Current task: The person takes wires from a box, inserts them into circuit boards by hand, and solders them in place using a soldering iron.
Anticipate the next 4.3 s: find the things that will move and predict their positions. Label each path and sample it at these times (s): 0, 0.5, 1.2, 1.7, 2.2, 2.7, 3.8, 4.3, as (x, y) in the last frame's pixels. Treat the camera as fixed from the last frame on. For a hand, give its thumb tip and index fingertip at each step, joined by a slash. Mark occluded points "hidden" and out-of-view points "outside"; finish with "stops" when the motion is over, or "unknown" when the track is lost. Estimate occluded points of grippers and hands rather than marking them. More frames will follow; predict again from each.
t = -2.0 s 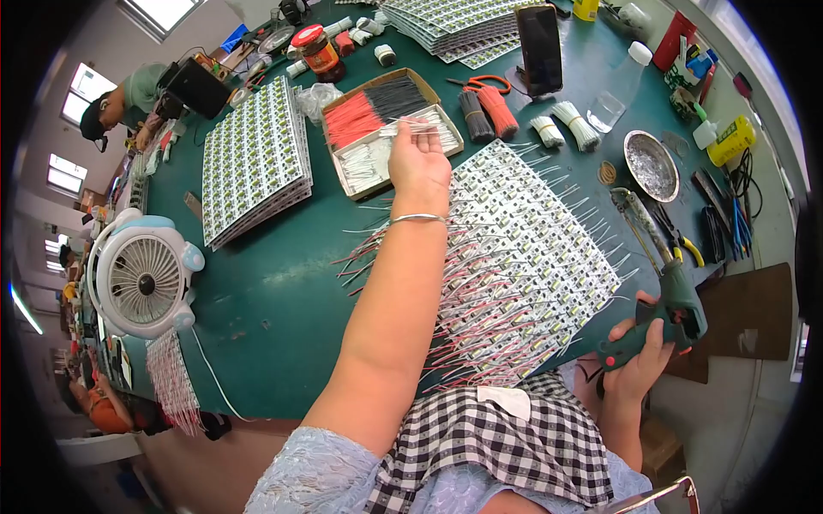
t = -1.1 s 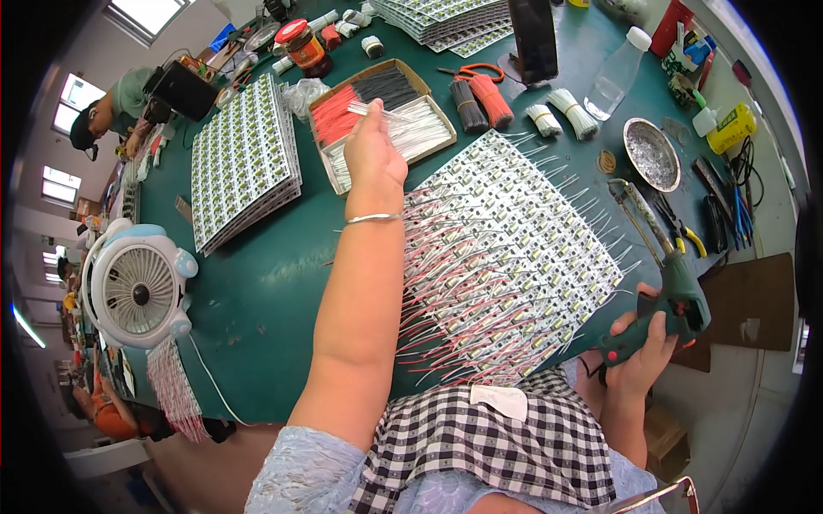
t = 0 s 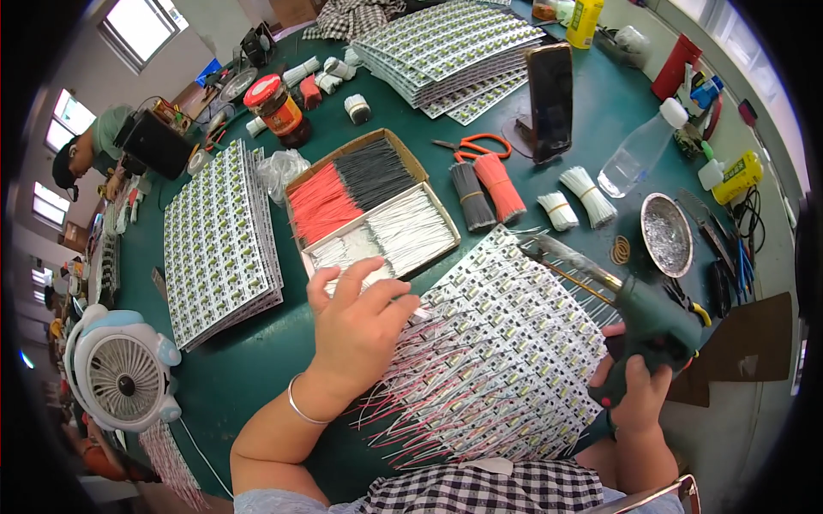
green soldering gun: (640, 306) (606, 323) (548, 329) (537, 329) (576, 333) (563, 346) (593, 356) (569, 370)
bunch of short white wires: (409, 308) (376, 272) (383, 274) (385, 273) (383, 272) (394, 285) (392, 283) (409, 291)
left hand: (402, 309)/(418, 303) (425, 298)/(440, 292) (431, 299)/(439, 294) (432, 297)/(438, 293) (432, 298)/(439, 294) (440, 310)/(454, 303) (440, 312)/(455, 306) (454, 323)/(465, 316)
right hand: (633, 355)/(628, 320) (583, 377)/(589, 328) (545, 381)/(541, 354) (542, 376)/(536, 350) (568, 383)/(572, 345) (556, 396)/(557, 372) (580, 403)/(584, 360) (555, 417)/(560, 395)

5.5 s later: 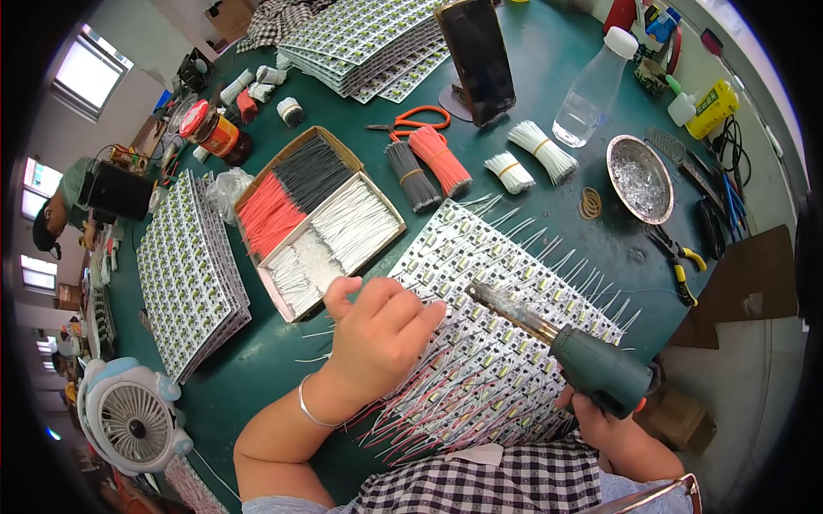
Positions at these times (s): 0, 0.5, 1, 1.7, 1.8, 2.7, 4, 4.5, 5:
green soldering gun: (581, 356) (558, 362) (548, 362) (598, 373) (591, 378) (557, 383) (574, 394) (567, 394) (597, 411)
bunch of short white wires: (360, 294) (377, 297) (378, 294) (372, 302) (383, 309) (391, 304) (403, 313) stops
left hand: (420, 321)/(436, 310) (429, 323)/(440, 315) (431, 321)/(441, 315) (427, 335)/(444, 325) (439, 335)/(457, 333) (443, 332)/(456, 327) (456, 346)/(473, 340) stops
right hand: (564, 401)/(563, 381) (548, 411)/(551, 389) (547, 409)/(545, 386) (583, 408)/(578, 389) (575, 415)/(574, 394) (553, 422)/(553, 394) (567, 427)/(566, 406) (556, 432)/(562, 400) (575, 441)/(573, 422)

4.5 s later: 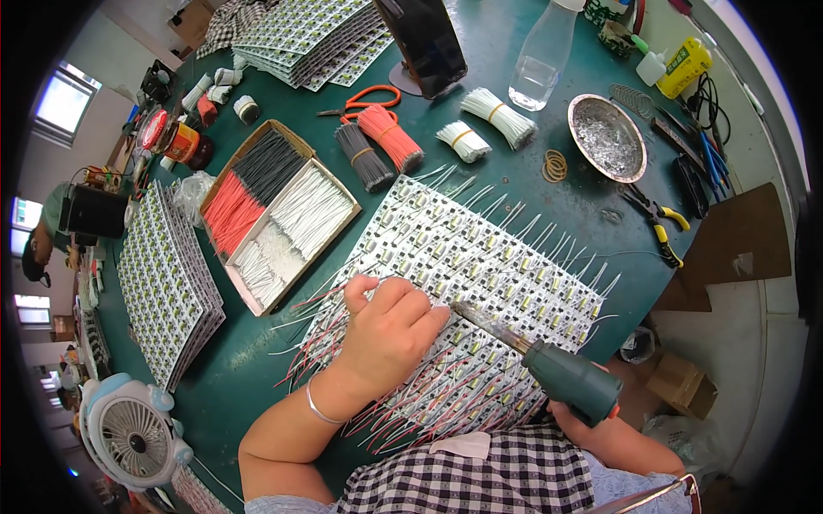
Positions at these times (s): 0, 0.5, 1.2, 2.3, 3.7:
green soldering gun: (552, 368) (587, 384) (569, 380) (585, 394) (599, 402)
bunch of short white wires: (372, 292) (367, 289) (385, 300) (394, 308) (405, 315)
left hand: (427, 322)/(441, 316) (427, 326)/(444, 315) (448, 334)/(458, 326) (450, 341)/(471, 334) (467, 348)/(481, 343)
right hand: (544, 408)/(547, 375) (566, 416)/(562, 397) (553, 414)/(552, 396) (562, 417)/(563, 397) (579, 425)/(581, 398)

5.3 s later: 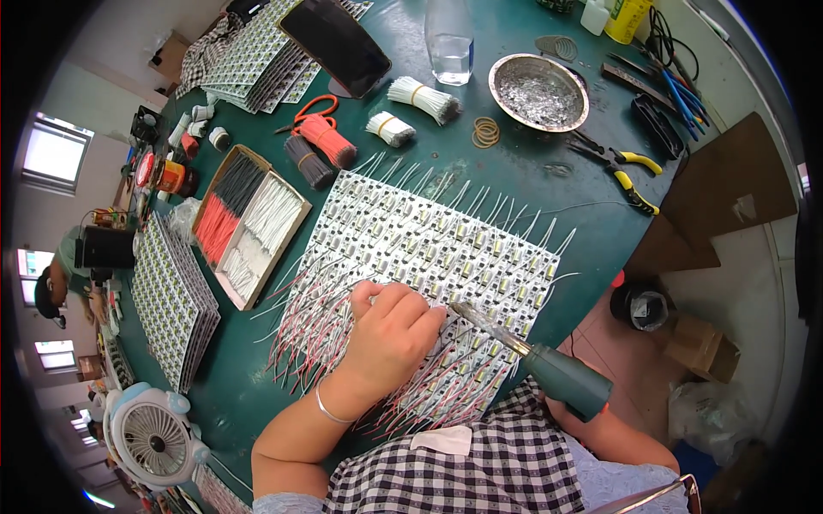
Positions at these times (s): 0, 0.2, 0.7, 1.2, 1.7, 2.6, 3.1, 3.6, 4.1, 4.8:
green soldering gun: (550, 369) (545, 369) (570, 369) (554, 368) (548, 367) (545, 365) (570, 365) (553, 365) (559, 365) (549, 365)
bunch of short white wires: (374, 299) (374, 298) (374, 297) (366, 302) (364, 301) (363, 300) (351, 307) (384, 307) (414, 307) (429, 319)
left hand: (426, 324)/(439, 315) (426, 324)/(438, 315) (426, 324)/(438, 316) (421, 323)/(434, 316) (420, 320)/(433, 313) (419, 318)/(433, 315) (414, 327)/(428, 323) (423, 326)/(434, 319) (405, 311)/(413, 296) (424, 319)/(427, 314)
right hand: (539, 400)/(534, 380) (539, 394)/(534, 379) (552, 394)/(546, 372) (545, 400)/(541, 379) (538, 399)/(536, 375) (536, 397)/(533, 374) (552, 394)/(549, 373) (541, 395)/(538, 376) (544, 393)/(543, 373) (540, 396)/(536, 376)

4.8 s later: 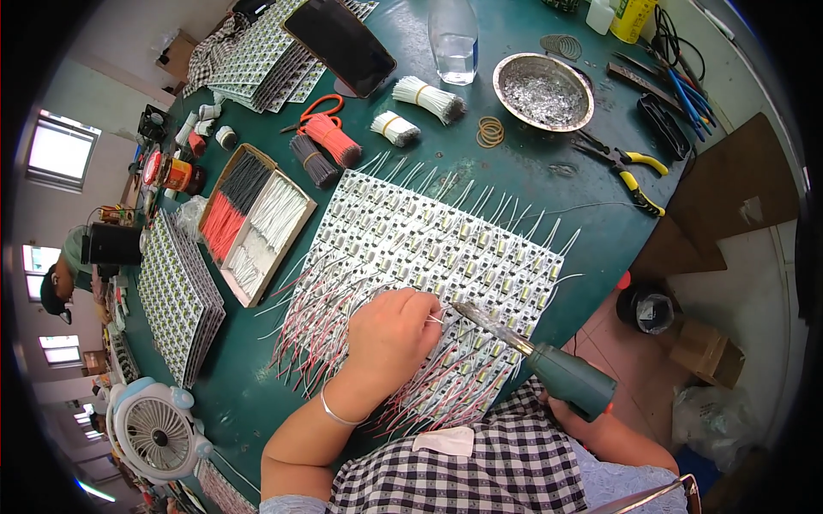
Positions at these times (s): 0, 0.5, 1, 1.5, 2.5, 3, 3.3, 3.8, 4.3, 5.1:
green soldering gun: (553, 368) (551, 369) (571, 364) (581, 357) (575, 383) (561, 384) (575, 386) (608, 365) (601, 372) (605, 365)
bunch of short white wires: (433, 317) (438, 314) (437, 314) (396, 318) hidden hidden hidden hidden hidden hidden
left hand: (428, 318)/(431, 313) (435, 315)/(431, 313) (433, 316)/(432, 312) (401, 325)/(393, 310) (450, 337)/(462, 328) (451, 335)/(461, 328) (453, 333)/(461, 328) (442, 341)/(453, 324) (456, 348)/(463, 344) (455, 343)/(462, 340)
right hand: (543, 399)/(540, 378) (543, 396)/(537, 380) (552, 387)/(548, 374) (563, 384)/(560, 371) (562, 411)/(559, 392) (550, 406)/(546, 389) (555, 402)/(552, 379) (583, 390)/(582, 378) (581, 398)/(579, 383) (584, 392)/(582, 381)

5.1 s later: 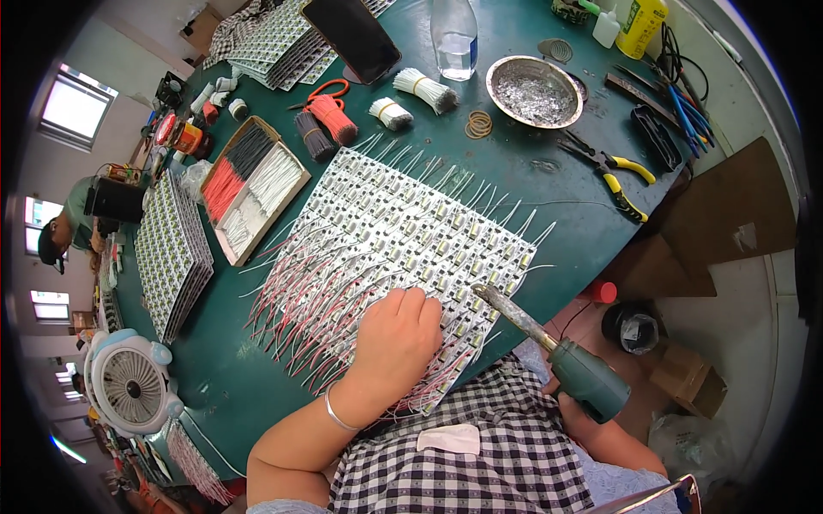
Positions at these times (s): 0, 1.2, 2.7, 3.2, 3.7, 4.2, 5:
green soldering gun: (574, 365) (562, 375) (552, 372) (548, 376) (586, 349) (588, 330) (596, 332)
left hand: (424, 322)/(429, 319) (433, 326)/(445, 317) (434, 321)/(443, 315) (441, 323)/(446, 316) (448, 329)/(452, 318) (231, 187)/(231, 185) (276, 165)/(275, 161)
right hand: (550, 390)/(548, 378) (543, 398)/(543, 377) (541, 392)/(541, 377) (536, 397)/(536, 378) (558, 381)/(553, 368) (571, 369)/(561, 338) (570, 366)/(566, 334)

